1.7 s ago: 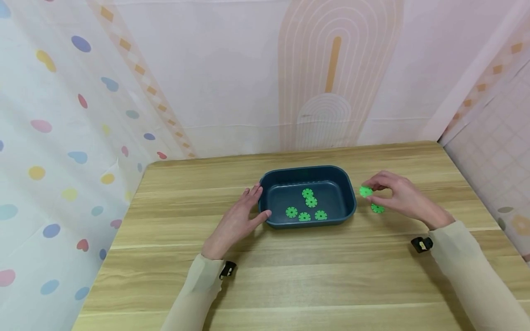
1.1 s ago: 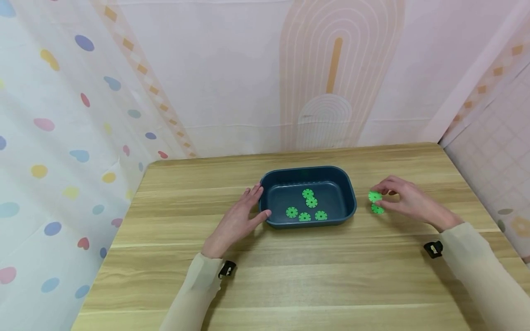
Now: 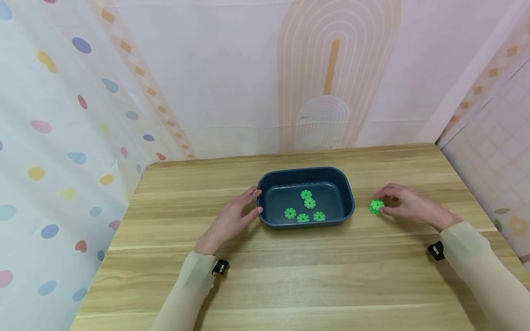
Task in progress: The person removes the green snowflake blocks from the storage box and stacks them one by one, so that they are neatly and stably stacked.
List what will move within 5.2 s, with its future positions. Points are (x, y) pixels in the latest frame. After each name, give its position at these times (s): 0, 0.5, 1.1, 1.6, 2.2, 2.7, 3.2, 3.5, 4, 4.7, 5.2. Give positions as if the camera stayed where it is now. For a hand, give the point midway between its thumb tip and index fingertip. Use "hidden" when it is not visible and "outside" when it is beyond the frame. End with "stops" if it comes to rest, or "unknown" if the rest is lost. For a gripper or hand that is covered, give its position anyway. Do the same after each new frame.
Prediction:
right hand: (362, 206) (362, 207) (361, 209) (360, 209) (360, 209) (360, 208) (361, 207) (362, 206) (362, 197) (327, 198) (305, 201)

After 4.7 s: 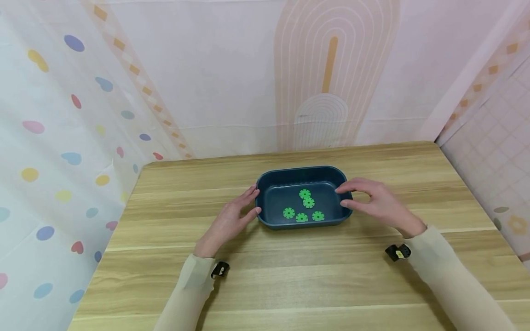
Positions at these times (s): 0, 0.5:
right hand: (326, 198) (303, 201)

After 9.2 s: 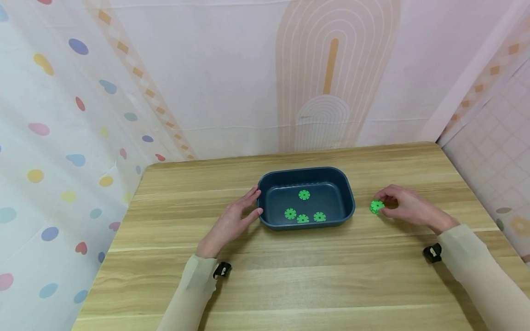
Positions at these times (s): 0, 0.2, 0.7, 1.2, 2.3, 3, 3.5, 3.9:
right hand: (363, 206) (363, 206) (362, 207) (362, 207) (361, 207) (363, 200) (348, 194) unknown

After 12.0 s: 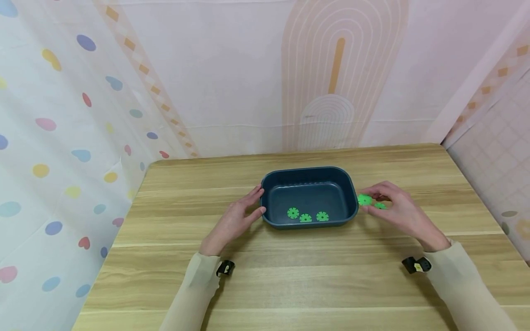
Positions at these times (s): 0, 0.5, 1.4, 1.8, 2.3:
green snowflake block: (364, 200) (373, 200) (383, 204) stops
right hand: (348, 199) (358, 200) (367, 205) stops

